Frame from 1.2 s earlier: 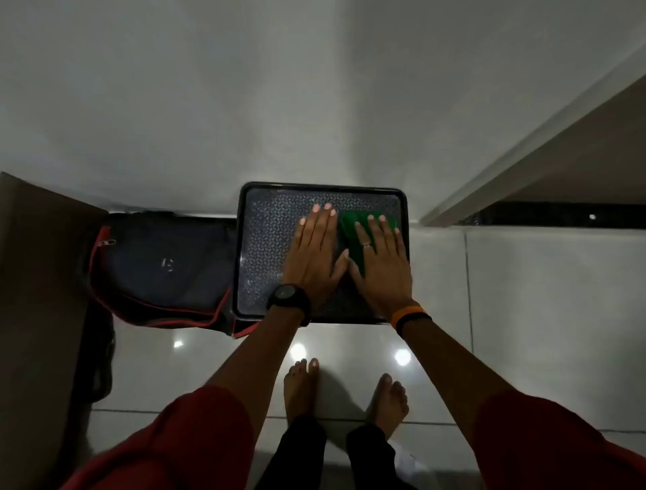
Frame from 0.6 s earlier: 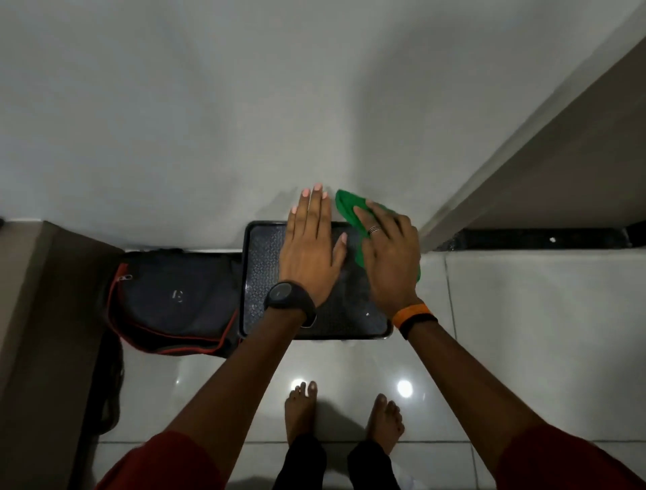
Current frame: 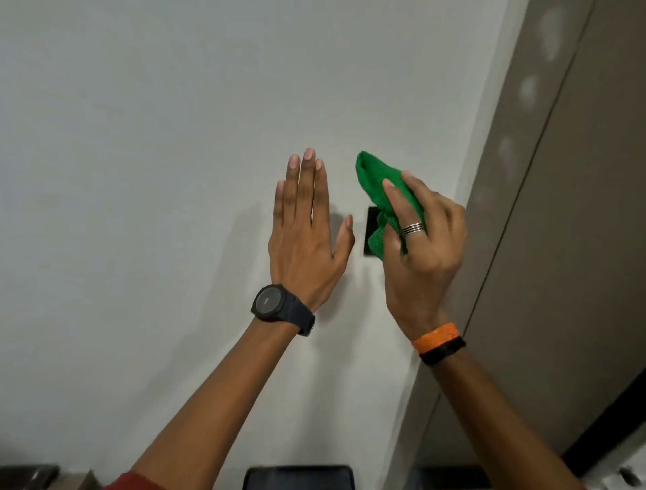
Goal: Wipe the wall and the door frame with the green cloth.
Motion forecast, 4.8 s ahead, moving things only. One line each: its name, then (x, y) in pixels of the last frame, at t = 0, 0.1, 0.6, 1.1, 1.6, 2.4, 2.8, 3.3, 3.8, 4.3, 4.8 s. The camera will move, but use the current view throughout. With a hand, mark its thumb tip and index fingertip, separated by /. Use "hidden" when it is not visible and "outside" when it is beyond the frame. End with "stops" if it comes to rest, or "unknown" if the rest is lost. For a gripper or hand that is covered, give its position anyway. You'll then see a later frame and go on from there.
green cloth: (390, 202) (419, 140) (540, 55) (546, 44) (530, 91) (489, 209) (552, 14) (490, 209) (547, 34) (467, 275) (369, 439)
left hand: (344, 213)/(311, 164) (365, 148)/(328, 87) (478, 22)/outside (473, 55)/outside (470, 68)/outside (468, 85)/(470, 26) (470, 85)/(471, 27) (467, 89)/(469, 28) (463, 94)/(468, 35) (419, 241)/(414, 200) (325, 437)/(320, 402)
right hand: (403, 218)/(397, 184) (436, 155)/(432, 107) (494, 66)/(519, 28) (509, 39)/outside (496, 88)/(544, 29) (450, 212)/(487, 172) (513, 14)/outside (452, 206)/(490, 166) (522, 26)/outside (456, 275)/(464, 259) (362, 433)/(364, 415)

